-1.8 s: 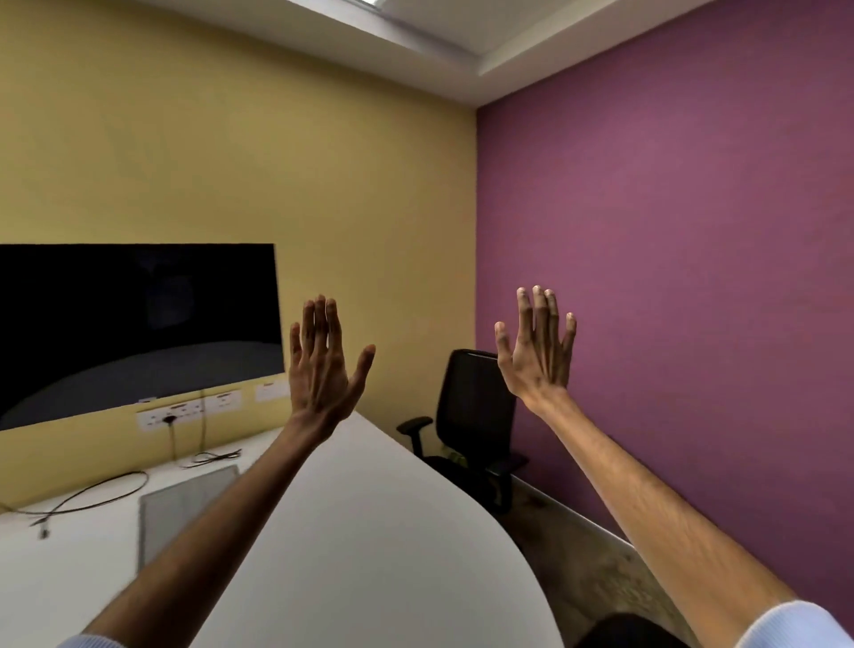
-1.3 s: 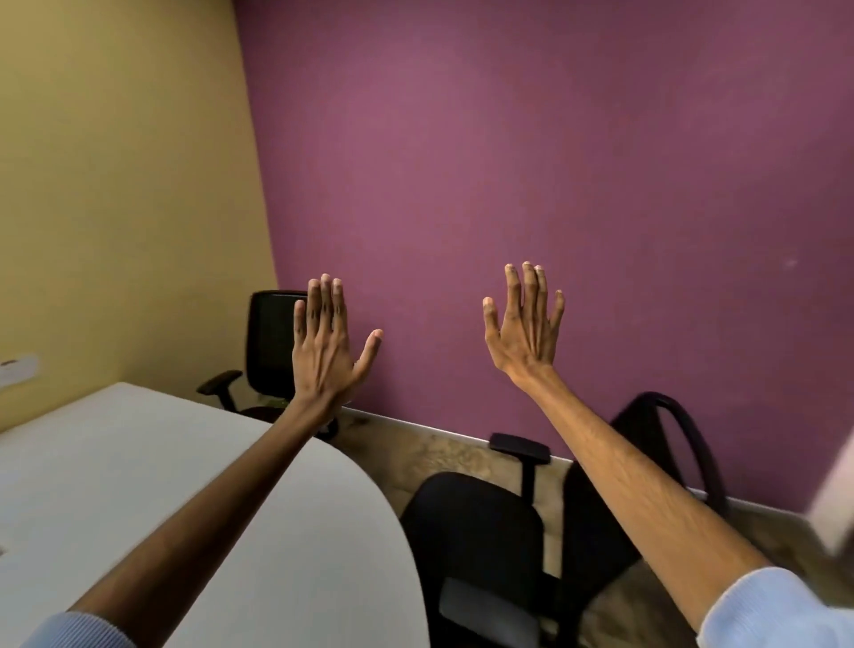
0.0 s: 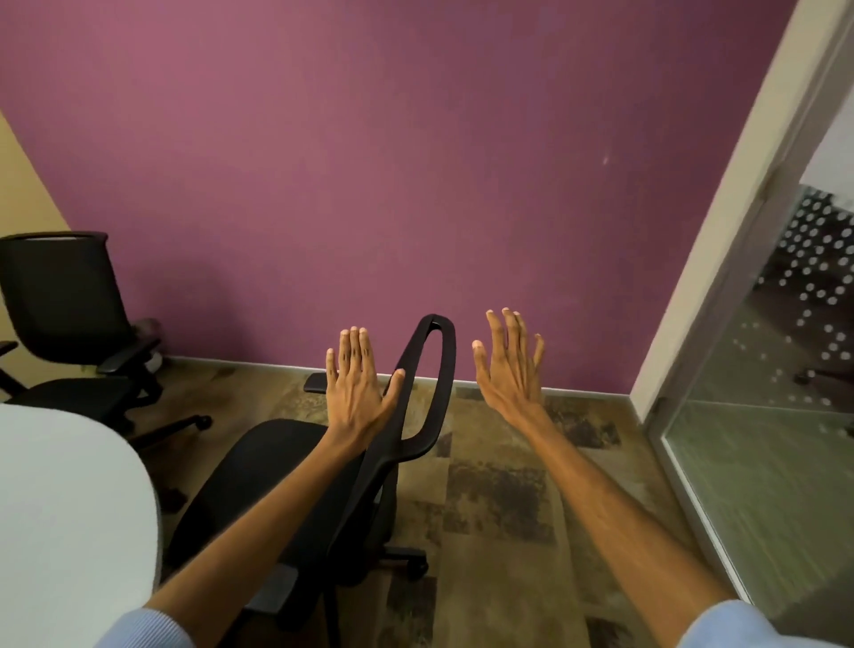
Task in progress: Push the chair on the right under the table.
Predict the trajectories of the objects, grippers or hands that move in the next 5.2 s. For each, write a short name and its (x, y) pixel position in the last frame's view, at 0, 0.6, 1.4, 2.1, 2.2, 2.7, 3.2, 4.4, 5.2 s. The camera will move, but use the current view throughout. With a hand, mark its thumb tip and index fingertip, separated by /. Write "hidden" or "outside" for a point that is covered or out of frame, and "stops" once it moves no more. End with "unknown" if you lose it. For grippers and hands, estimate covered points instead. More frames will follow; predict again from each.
black mesh-back office chair: (334, 501) (367, 462) (363, 470) (338, 432) (331, 425) (310, 404) (264, 404) (228, 411) (186, 433)
left hand: (399, 370)/(359, 332) (455, 403)/(432, 412) (418, 436)/(408, 445) (407, 345)/(401, 354) (400, 338)/(393, 347) (361, 324)/(357, 333) (307, 329)/(301, 341) (263, 346)/(258, 347) (208, 369)/(198, 381)
right hand: (481, 343)/(493, 313) (460, 370)/(446, 358) (434, 390)/(427, 384) (391, 324)/(387, 321) (380, 318)/(376, 316) (338, 305)/(332, 305) (283, 309)/(277, 311) (225, 323)/(217, 327) (179, 342)/(174, 343)

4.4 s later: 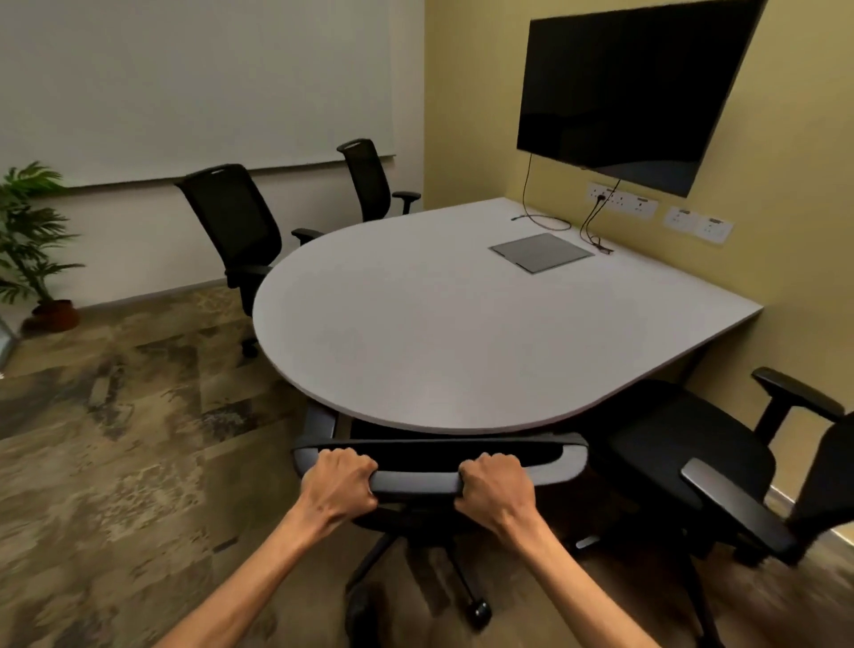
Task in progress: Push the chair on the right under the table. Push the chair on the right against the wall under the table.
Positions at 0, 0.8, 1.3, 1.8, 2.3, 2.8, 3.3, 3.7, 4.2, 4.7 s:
black mesh-back office chair: (424, 505) (427, 458) (510, 436) stops
black mesh-back office chair: (741, 474) (741, 474) (741, 474) (741, 474) (741, 474) (741, 474) (811, 474) (766, 477) (755, 479) (750, 461)
left hand: (357, 510)/(352, 497) (380, 432)/(378, 423) (646, 420)/(604, 371) outside outside outside outside outside (853, 422)/(815, 414) (799, 395)/(789, 400)
right hand: (462, 493)/(472, 486) (459, 425)/(468, 424) (657, 444)/(688, 418) outside outside outside outside outside outside outside

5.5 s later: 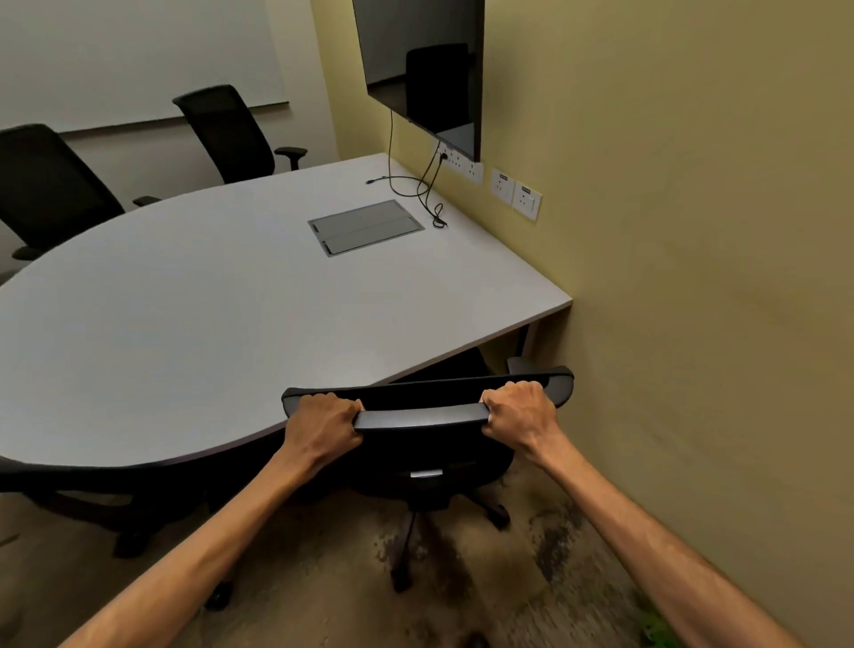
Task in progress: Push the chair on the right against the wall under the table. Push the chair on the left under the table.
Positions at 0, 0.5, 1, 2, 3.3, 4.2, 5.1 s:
black mesh-back office chair: (427, 448) (454, 401) (468, 362) (522, 337) stops
left hand: (352, 424)/(345, 427) (419, 370)/(413, 373) (442, 329)/(436, 333) (385, 341)/(312, 336) outside unknown
right hand: (497, 419)/(503, 424) (528, 344)/(532, 339) (531, 302)/(536, 296) (432, 299)/(422, 265) outside outside outside

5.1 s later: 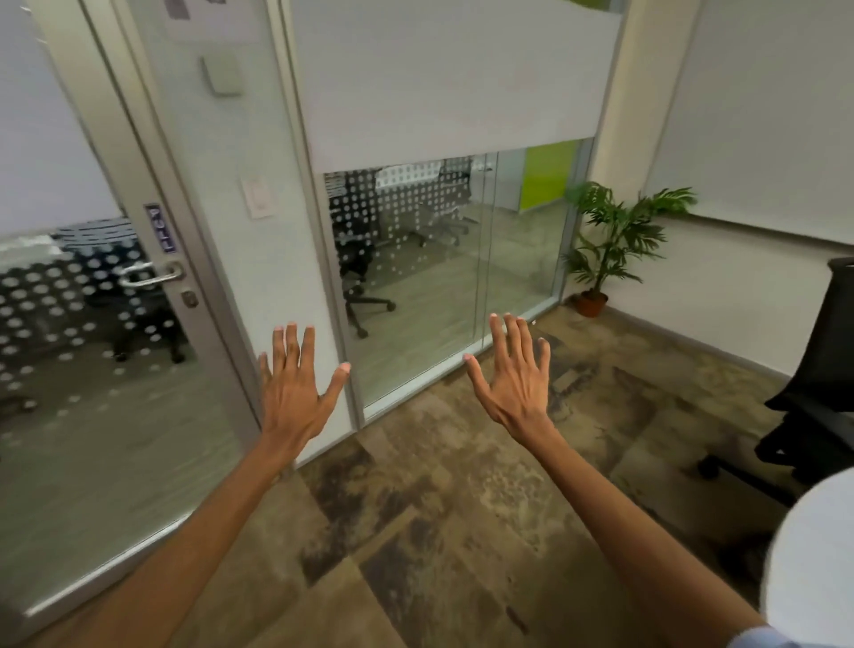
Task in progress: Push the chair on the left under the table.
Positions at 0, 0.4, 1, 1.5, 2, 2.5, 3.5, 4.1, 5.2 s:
black mesh-back office chair: (817, 414) (817, 414) (817, 414) (817, 414) (817, 414) (817, 414) (817, 414) outside outside
left hand: (343, 366)/(308, 330) (436, 297)/(412, 272) (503, 225)/(490, 209) (566, 199)/(555, 184) (632, 188)/(628, 176) (708, 179)/(710, 168) outside outside outside
right hand: (471, 354)/(501, 317) (530, 294)/(555, 273) (572, 226)/(594, 215) (623, 205)/(644, 194) (684, 194)/(707, 186) (765, 185)/(792, 180) outside outside outside

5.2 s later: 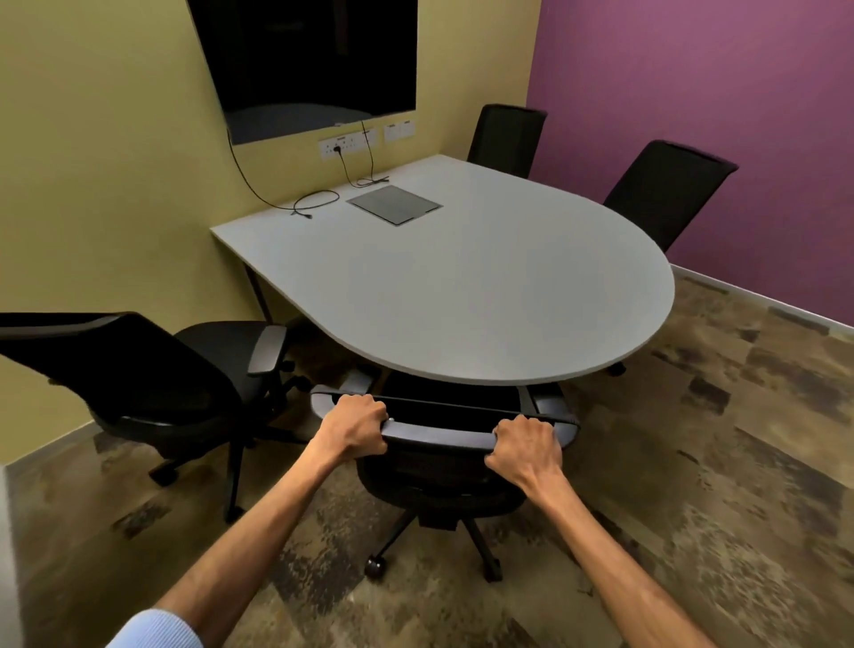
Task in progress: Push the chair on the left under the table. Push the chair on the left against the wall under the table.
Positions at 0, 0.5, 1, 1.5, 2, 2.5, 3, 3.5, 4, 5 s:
black mesh-back office chair: (440, 461) (436, 457) (439, 452) (425, 421) (428, 392) (424, 388) (362, 363) stops
black mesh-back office chair: (167, 387) (167, 387) (167, 387) (167, 387) (167, 387) (167, 387) (167, 387) (167, 387) (165, 388) (184, 386)
left hand: (377, 438)/(368, 433) (378, 392)/(361, 402) (369, 396)/(358, 402) (360, 359)/(351, 366) (366, 320)/(356, 329) (355, 334)/(346, 318) (138, 301)/(102, 267) outside outside outside
right hand: (501, 456)/(509, 455) (482, 437)/(490, 439) (475, 438)/(481, 434) (450, 391)/(458, 392) (447, 355)/(452, 358) (431, 360)/(446, 354) (231, 281)/(270, 257) (6, 289)/(59, 256) outside/(25, 313) (62, 332)/(57, 329)

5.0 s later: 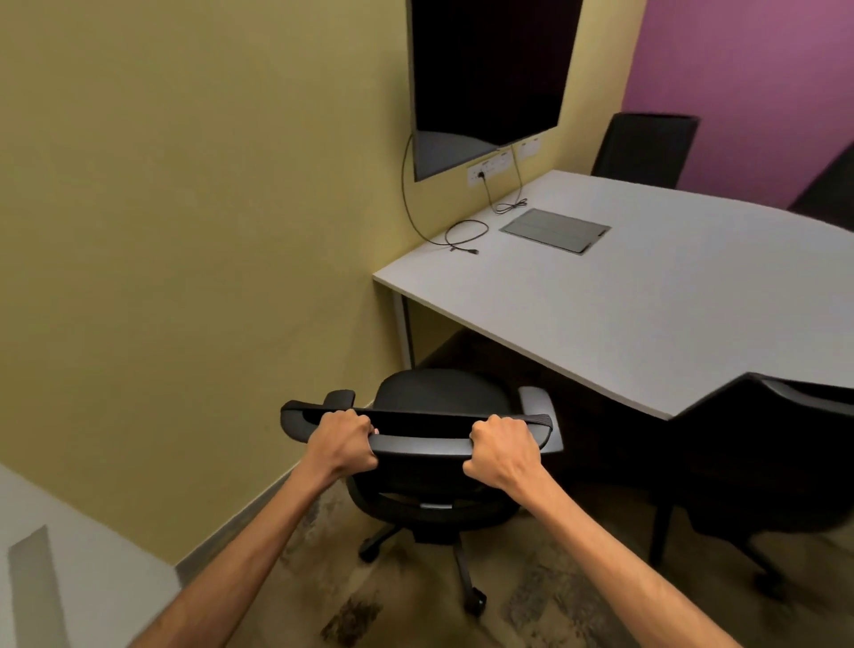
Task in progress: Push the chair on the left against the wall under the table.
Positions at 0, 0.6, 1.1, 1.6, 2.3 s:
black mesh-back office chair: (430, 468) (437, 435) (447, 380) (456, 354) (466, 339)
left hand: (363, 448)/(350, 450) (361, 380)/(352, 376) (384, 305)/(380, 301) (403, 273)/(397, 270) (416, 264)/(408, 253)
right hand: (480, 459)/(488, 460) (451, 404)/(456, 408) (447, 326)/(451, 321) (450, 292)/(455, 291) (439, 282)/(458, 273)

